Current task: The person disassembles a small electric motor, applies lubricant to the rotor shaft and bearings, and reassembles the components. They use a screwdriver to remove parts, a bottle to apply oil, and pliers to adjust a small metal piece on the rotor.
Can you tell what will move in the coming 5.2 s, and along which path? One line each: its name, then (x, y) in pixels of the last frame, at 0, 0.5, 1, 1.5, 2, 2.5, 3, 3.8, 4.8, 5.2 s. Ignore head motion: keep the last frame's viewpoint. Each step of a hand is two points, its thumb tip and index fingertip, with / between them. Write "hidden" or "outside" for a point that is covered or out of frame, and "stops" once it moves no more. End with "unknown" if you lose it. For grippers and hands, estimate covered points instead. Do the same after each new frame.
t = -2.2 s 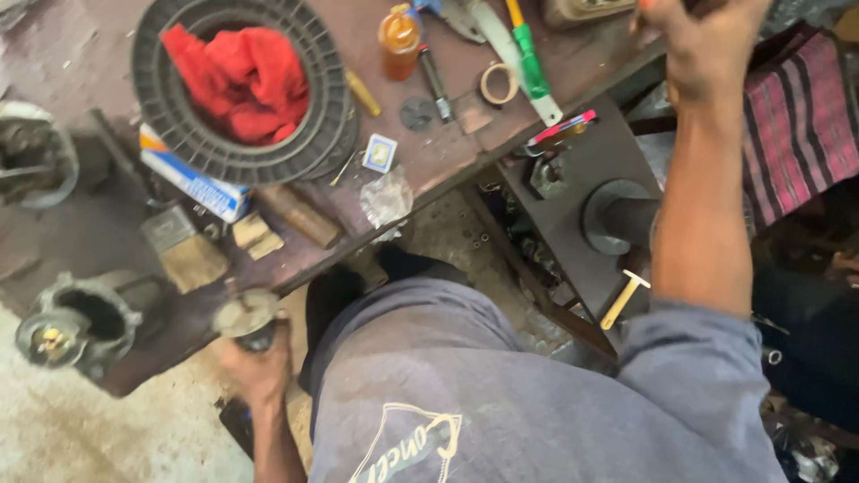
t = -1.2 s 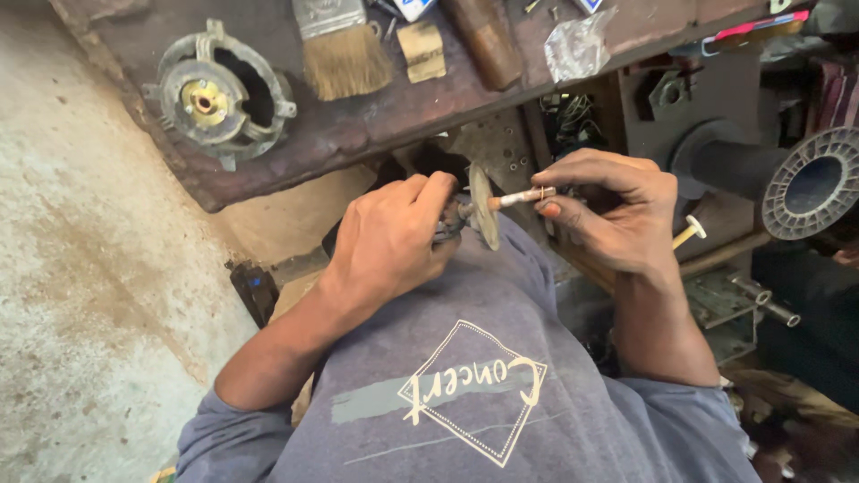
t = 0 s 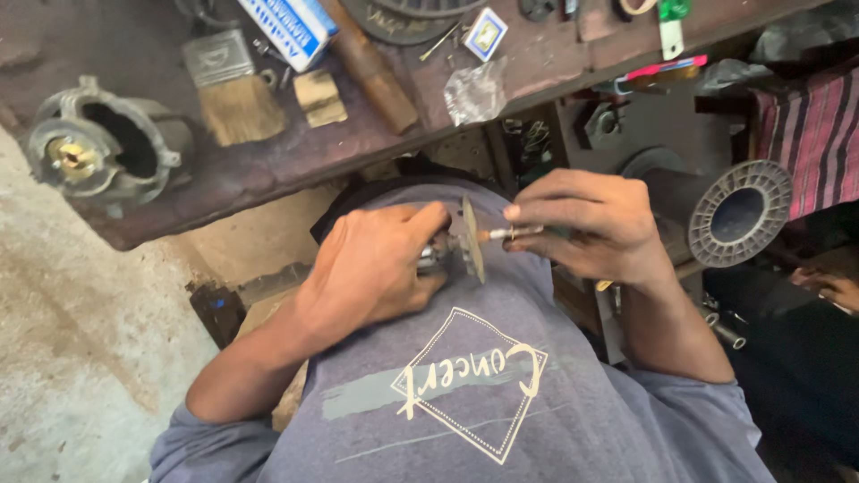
motor rotor with shaft and fan disc: (459, 246) (489, 228) (498, 216) (497, 217) (496, 217) (497, 213) (500, 211) (503, 212) (479, 193) (467, 186)
small thin washer: (511, 232) (536, 208) hidden hidden hidden hidden hidden hidden hidden hidden
left hand: (438, 270)/(433, 233) (472, 258)/(457, 221) (485, 251)/(468, 213) (488, 251)/(467, 215) (482, 251)/(465, 216) (487, 250)/(475, 207) (489, 248)/(472, 208) (491, 243)/(471, 210) (479, 231)/(478, 184) (473, 224)/(471, 182)
right hand: (509, 248)/(511, 210) (537, 222)/(545, 193) (541, 224)/(539, 185) (539, 214)/(535, 190) (536, 214)/(531, 188) (540, 210)/(535, 184) (544, 209)/(536, 183) (545, 206)/(536, 181) (604, 143)/(604, 105) outside

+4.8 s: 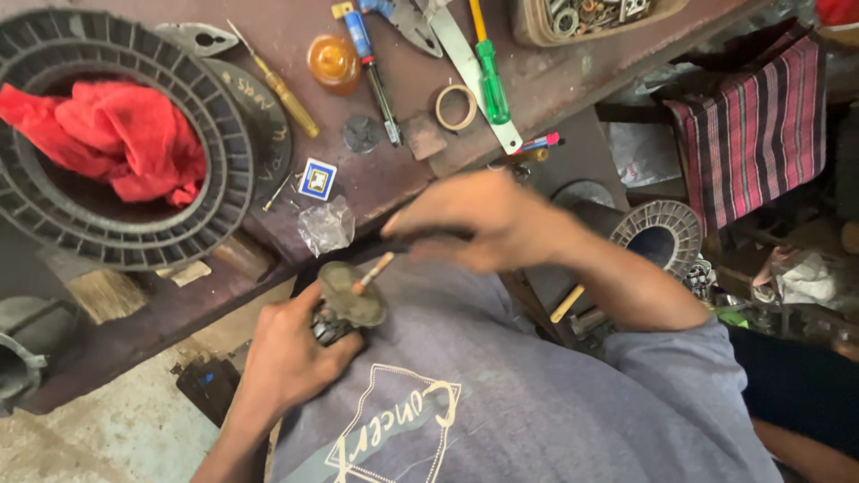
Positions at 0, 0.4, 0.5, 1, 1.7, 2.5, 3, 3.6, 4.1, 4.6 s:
motor rotor with shaft and fan disc: (349, 298) (338, 293) (333, 293) (340, 294) (360, 328) (365, 340) (366, 338) (367, 334) (358, 326) (369, 316)
small thin washer: hidden hidden hidden hidden (389, 303) (366, 341) (367, 337) (367, 335) (383, 313) hidden
left hand: (354, 335)/(348, 289) (349, 329)/(342, 287) (349, 329)/(341, 286) (354, 329)/(345, 284) (366, 364)/(343, 323) (366, 376)/(341, 335) (365, 371)/(340, 335) (368, 369)/(341, 331) (326, 328)/(321, 307) (347, 335)/(335, 303)
right hand: (430, 246)/(412, 220) (560, 5)/outside (558, 4)/outside outside (402, 300)/(408, 271) (387, 339)/(366, 297) (386, 332)/(365, 296) (388, 334)/(367, 304) (399, 316)/(391, 294) (411, 316)/(402, 300)

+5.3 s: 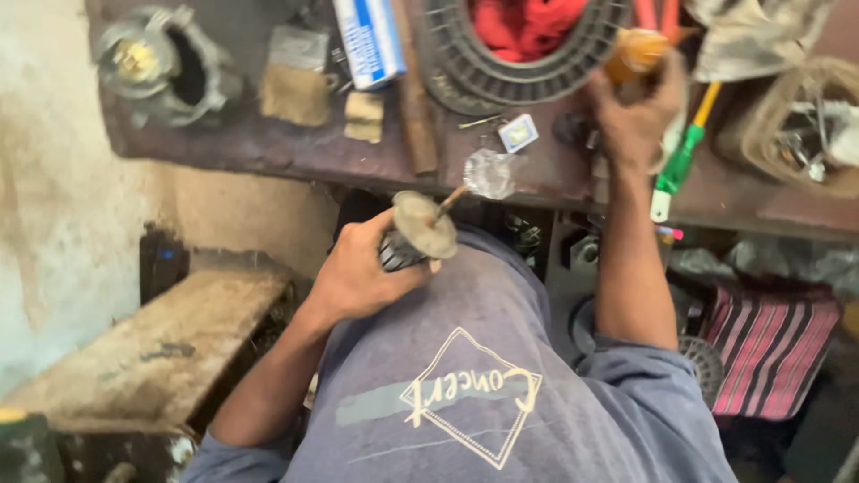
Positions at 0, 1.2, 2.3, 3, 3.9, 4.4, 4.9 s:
motor rotor with shaft and fan disc: (419, 231) (434, 232) stops
amber oil squeeze bottle: (638, 55) (551, 278) (548, 282) (549, 283) (548, 285) (587, 269) (557, 269)
left hand: (431, 270)/(425, 225) (439, 279)/(451, 236) (438, 281)/(451, 238) (439, 282)/(445, 251) (442, 283)/(450, 248) (445, 283)/(447, 253) (447, 281)/(445, 262)
right hand: (594, 73)/(657, 37) (536, 289)/(582, 253) (530, 299)/(566, 263) (533, 299)/(569, 265) (540, 293)/(579, 257) (556, 286)/(603, 249) (552, 284)/(596, 248)

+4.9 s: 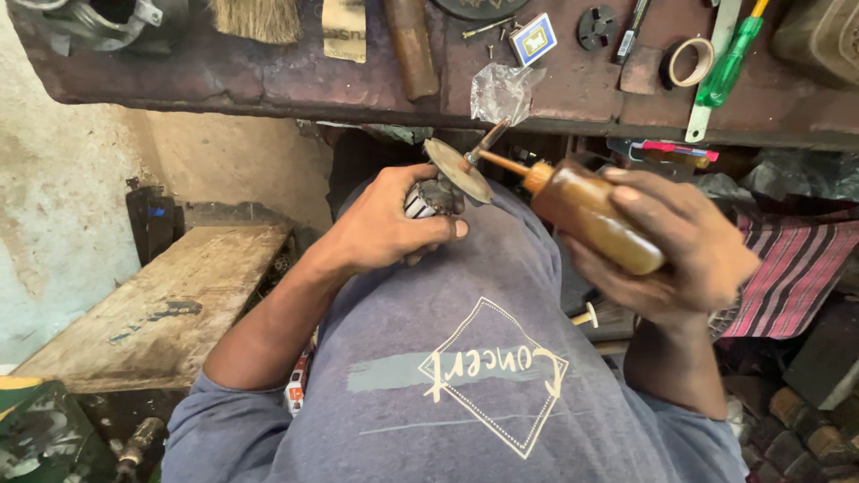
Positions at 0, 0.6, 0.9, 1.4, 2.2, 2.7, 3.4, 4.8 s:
motor rotor with shaft and fan disc: (450, 180) (454, 178) (452, 176) (447, 150) (452, 154) (453, 154) (454, 165) (447, 105)
amber oil squeeze bottle: (593, 215) (617, 216) (647, 201) (637, 220) (585, 218) (609, 204) (672, 20) hidden
left hand: (462, 232)/(458, 210) (465, 229)/(460, 208) (462, 225)/(464, 195) (456, 180)/(423, 145) (435, 170)/(419, 123) (434, 173)/(421, 122) (469, 212)/(469, 160) (247, 89)/outside
right hand: (585, 232)/(646, 188) (589, 228)/(653, 186) (614, 220)/(689, 172) (597, 238)/(675, 192) (551, 230)/(619, 197) (577, 217)/(650, 183) outside (484, 113)/(422, 106)

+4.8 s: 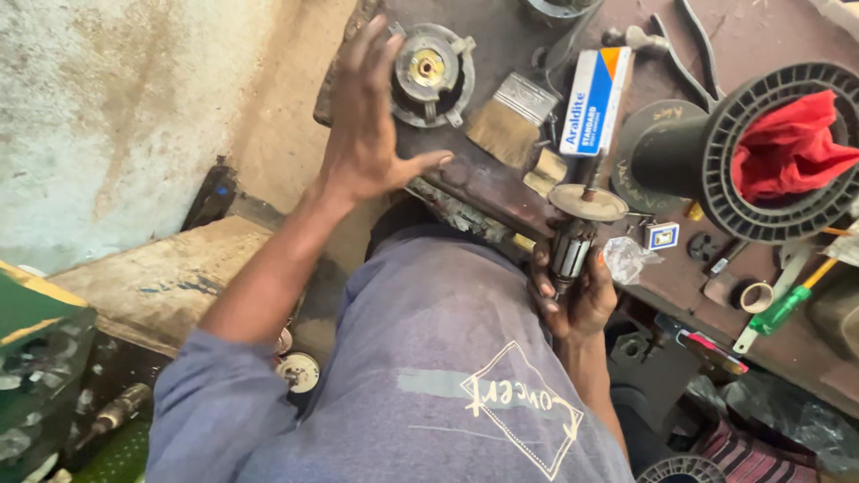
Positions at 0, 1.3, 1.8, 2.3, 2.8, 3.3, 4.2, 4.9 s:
motor rotor with shaft and fan disc: (578, 231) (545, 210) (596, 226) (589, 239) (592, 253) (581, 239) (597, 250) (619, 302)
grey metal motor housing: (429, 78) (507, 146) (616, 232) (636, 243) (651, 256) (639, 252) (651, 255) (672, 276)
left hand: (448, 157)/(395, 48) (436, 108)/(497, 104) (579, 281)/(591, 142) (593, 289)/(619, 156) (596, 304)/(646, 172) (595, 287)/(626, 172) (617, 312)/(651, 166) (617, 363)/(702, 205)
right hand: (607, 250)/(556, 222) (537, 241)/(570, 170) (591, 288)/(651, 269) (588, 303)/(624, 274) (593, 311)/(617, 286) (589, 300)/(617, 283) (574, 303)/(608, 276) (600, 324)/(610, 273)

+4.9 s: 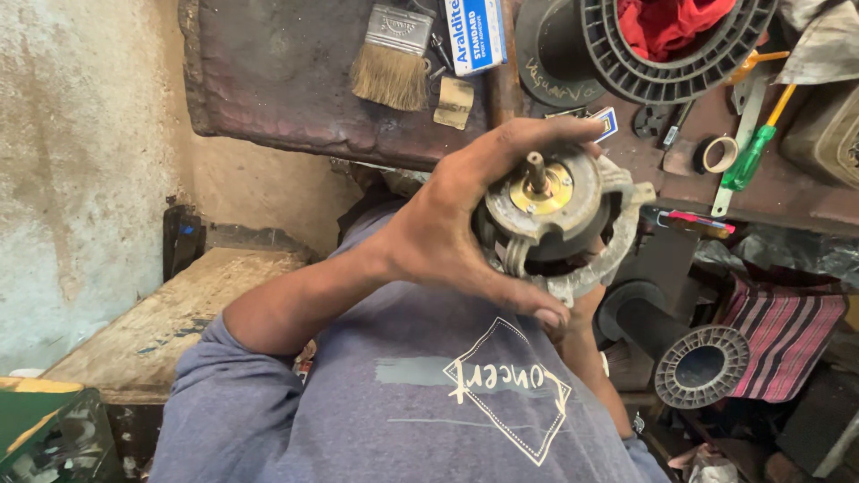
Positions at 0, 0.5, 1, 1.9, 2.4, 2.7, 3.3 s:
motor rotor with shaft and fan disc: (570, 231) (548, 208) (520, 173) (532, 186) (506, 185) (568, 249) (566, 192)
grey metal motor housing: (564, 217) (552, 207) (556, 196) (570, 202) (547, 208) (538, 188) (240, 50)
left hand: (551, 317)/(575, 127) (539, 284)/(544, 112) (534, 245)/(537, 94) (552, 252)/(534, 91) (531, 252)/(498, 87) (501, 218)/(458, 60) (303, 59)/(152, 2)
right hand: (555, 262)/(557, 203) (532, 251)/(558, 212) (538, 238)/(559, 212) (562, 243)/(570, 215) (539, 244)/(561, 213) (543, 254)/(592, 212) (609, 242)/(575, 195)

